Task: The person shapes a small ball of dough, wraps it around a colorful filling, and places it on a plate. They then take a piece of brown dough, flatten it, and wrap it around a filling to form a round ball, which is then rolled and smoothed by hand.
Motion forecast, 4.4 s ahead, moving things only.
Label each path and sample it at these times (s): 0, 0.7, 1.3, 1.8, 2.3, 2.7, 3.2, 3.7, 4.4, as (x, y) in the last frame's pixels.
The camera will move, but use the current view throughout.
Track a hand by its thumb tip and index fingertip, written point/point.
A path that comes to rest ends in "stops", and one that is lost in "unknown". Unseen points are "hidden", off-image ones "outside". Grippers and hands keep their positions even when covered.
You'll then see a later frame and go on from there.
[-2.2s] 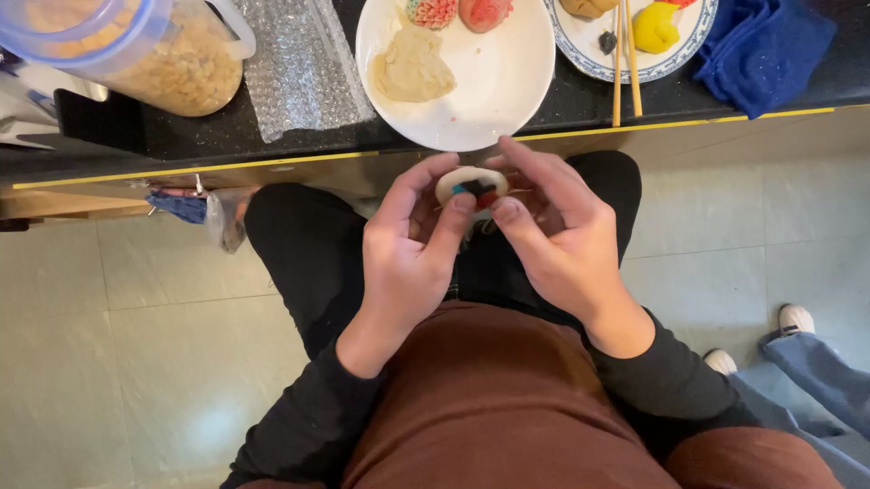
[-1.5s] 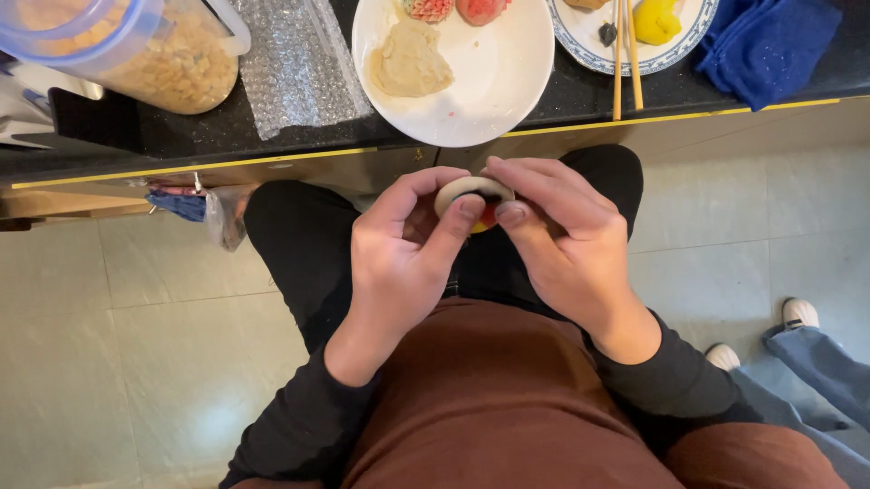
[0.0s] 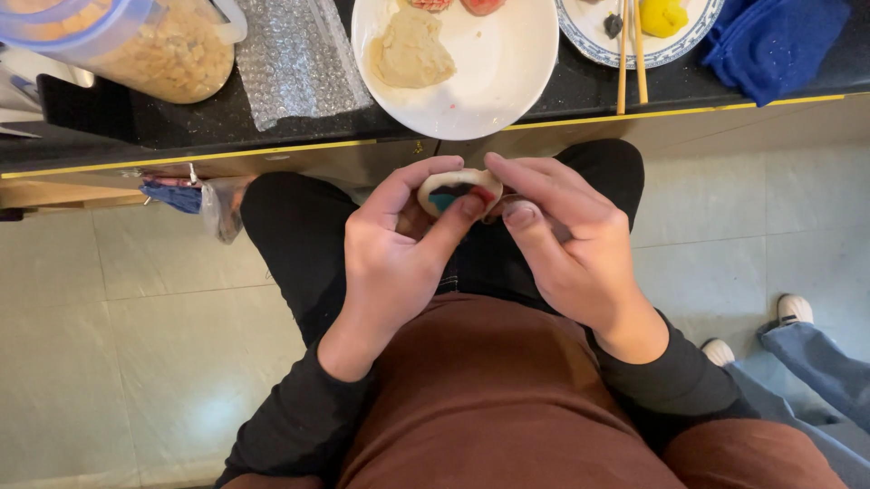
white dough disc with multicolored patches: (459, 193) (463, 192) (471, 202) (468, 188) (485, 251) (476, 213) (463, 212) (475, 216) (479, 216)
left hand: (475, 201)/(458, 166) (479, 209)/(468, 161) (495, 233)/(473, 166) (470, 205)/(460, 172) (462, 276)/(475, 248) (424, 208)/(432, 143) (452, 200)/(454, 189) (455, 217)/(451, 172) (453, 224)/(445, 166)
right hand: (515, 201)/(494, 164) (498, 187)/(488, 181) (496, 186)/(489, 183) (493, 188)/(489, 176) (519, 220)/(485, 192) (518, 212)/(495, 211) (498, 211)/(482, 176) (500, 192)/(494, 196) (503, 189)/(496, 186)

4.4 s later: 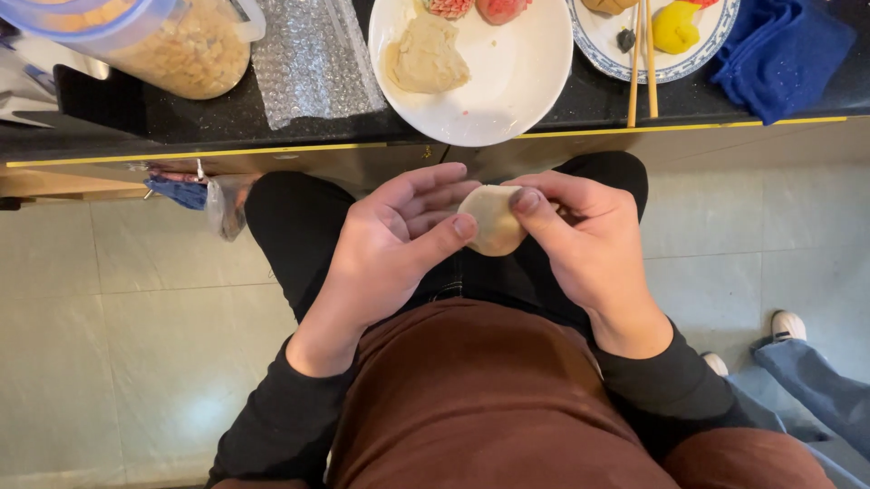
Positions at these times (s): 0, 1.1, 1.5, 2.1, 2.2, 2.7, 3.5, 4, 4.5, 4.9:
white dough disc with multicolored patches: (492, 220) (479, 230) (496, 192) (460, 212) (461, 203) (479, 197) (474, 212) (479, 199) (471, 202) (485, 185)
left hand: (468, 227)/(459, 170) (465, 216)/(464, 206) (456, 230)/(428, 150) (454, 197)/(461, 167) (451, 197)/(453, 160) (473, 211)/(463, 172) (458, 202)/(456, 185) (484, 225)/(475, 179) (463, 202)/(452, 179) (489, 219)/(453, 159)
right hand: (518, 195)/(509, 192) (504, 224)/(490, 185) (508, 199)/(519, 188) (494, 218)/(502, 170) (480, 224)/(484, 176) (494, 210)/(495, 180) (496, 204)/(499, 168) (530, 192)/(513, 153) (504, 193)/(490, 191) (509, 182)/(508, 180)

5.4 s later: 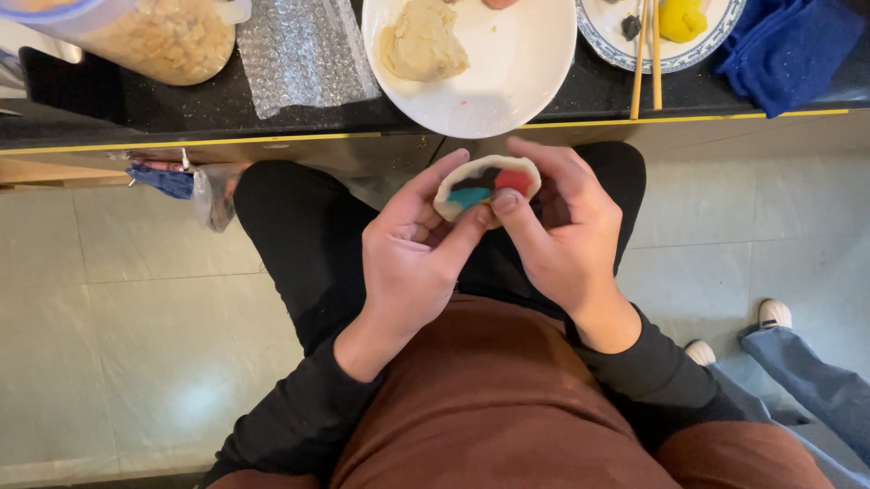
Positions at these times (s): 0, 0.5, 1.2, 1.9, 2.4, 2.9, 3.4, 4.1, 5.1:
white dough disc with multicolored patches: (487, 187) (480, 194) (485, 203) (490, 215) (496, 165) (512, 120) (497, 76) stops
left hand: (488, 212)/(462, 157) (458, 191)/(465, 169) (470, 205)/(468, 177) (489, 207)/(488, 188) (483, 182)/(482, 144) (524, 145)/(495, 95) (443, 188)/(432, 151) (423, 204)/(424, 187) (445, 208)/(447, 189)
right hand: (504, 188)/(513, 147) (525, 182)/(526, 140) (533, 175)/(524, 135) (501, 181)/(494, 173) (519, 164)/(528, 125) (539, 105)/(542, 71) (513, 45)/(508, 26) outside outside

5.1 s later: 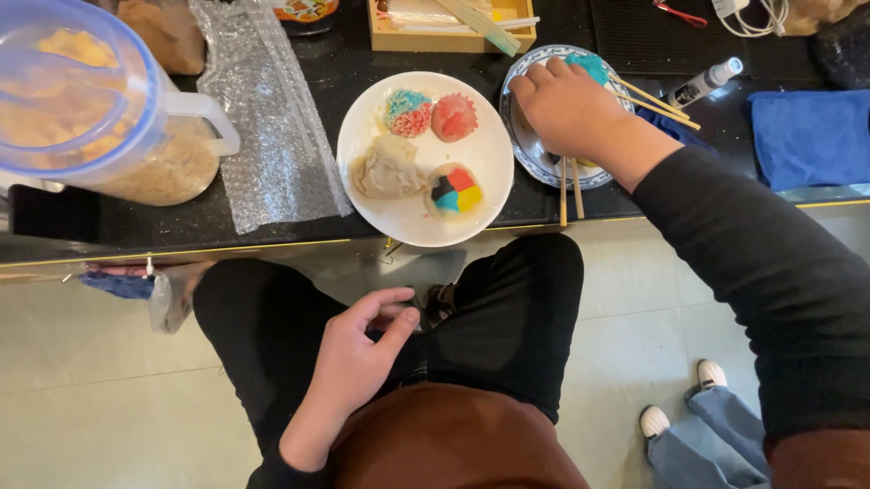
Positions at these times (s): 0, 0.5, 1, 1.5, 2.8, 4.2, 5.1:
large lump of brown dough: (523, 103) (561, 76) (531, 116) (553, 128) (543, 112) (554, 106) (554, 92)
smaller piece of brown dough: hidden hidden hidden hidden hidden (601, 110) (662, 78)
left hand: (412, 316)/(413, 297) (492, 271)/(471, 217) (541, 139)/(522, 84) (552, 153)/(543, 105) (548, 140)/(538, 91) (571, 109)/(553, 77) (557, 99)/(545, 73)
right hand: (540, 108)/(524, 90) (566, 73)/(577, 32) (586, 85)/(558, 84) (576, 127)/(556, 106) (562, 101)/(558, 99) (576, 133)/(598, 59) (676, 42)/(653, 66)

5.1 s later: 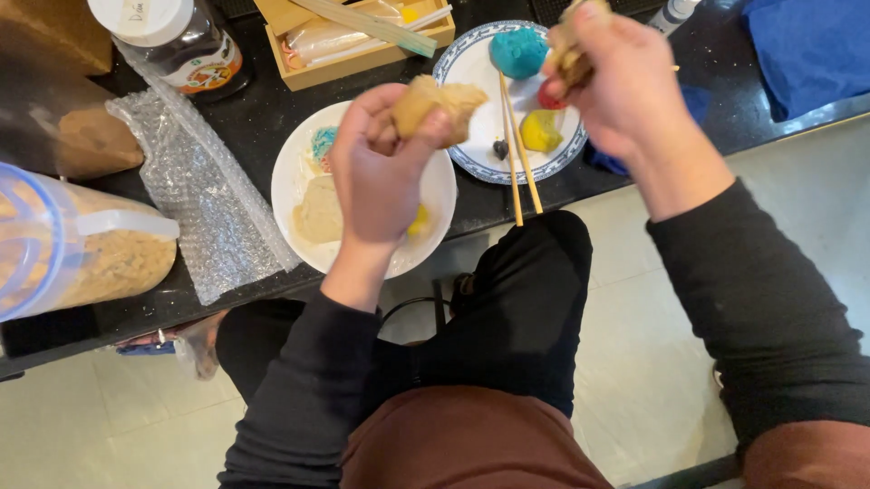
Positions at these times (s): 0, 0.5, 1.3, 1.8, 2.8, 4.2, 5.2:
large lump of brown dough: (435, 110) (481, 90) (477, 86) (459, 95) stops
smaller piece of brown dough: (574, 48) (573, 135) (550, 154) (431, 173) (358, 317) (358, 401) hidden
left hand: (437, 119)/(419, 93) (497, 73)/(470, 70) (481, 54)/(450, 69) (449, 186)/(446, 157) (348, 287)/(356, 264) (369, 388)/(381, 380) (251, 363)/(309, 295)
right hand: (577, 3)/(561, 36) (584, 141)/(547, 131) (546, 179)/(527, 142) (439, 201)/(440, 149) (343, 361)/(314, 298) (378, 429)/(332, 390) (268, 433)/(201, 375)

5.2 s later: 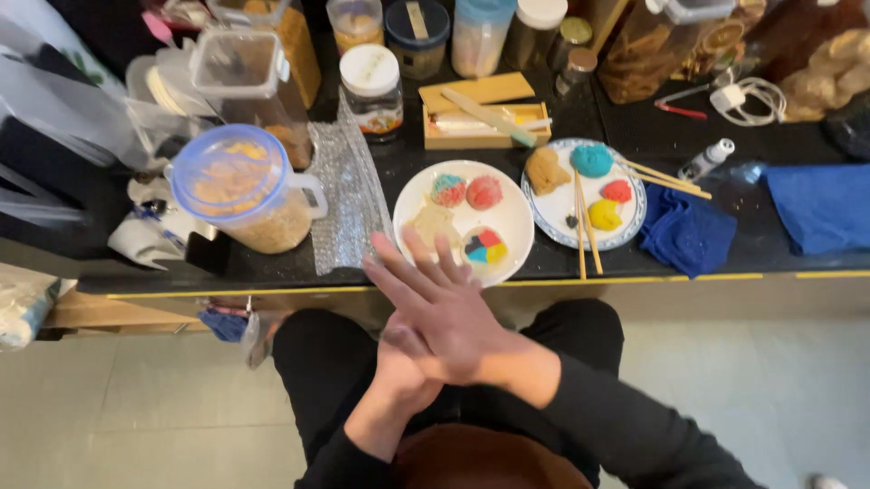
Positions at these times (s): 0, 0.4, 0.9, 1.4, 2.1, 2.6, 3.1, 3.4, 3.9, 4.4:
smaller piece of brown dough: hidden hidden (415, 334) (407, 333) (397, 332) hidden hidden hidden (562, 291) (566, 332)
left hand: (387, 281)/(430, 255) (376, 305)/(426, 280) (321, 307)/(380, 246) (371, 310)/(428, 268) (361, 290)/(428, 252) (372, 309)/(417, 262) (325, 303)/(363, 249) (341, 306)/(392, 265) (465, 243)/(461, 224) (487, 248)/(478, 230)
right hand: (391, 329)/(370, 265) (327, 404)/(307, 324) (415, 350)/(401, 260) (376, 352)/(352, 275) (404, 338)/(391, 305) (355, 362)/(342, 276) (355, 441)/(326, 373) (388, 415)/(358, 354) (587, 290)/(553, 253) (593, 309)/(538, 306)

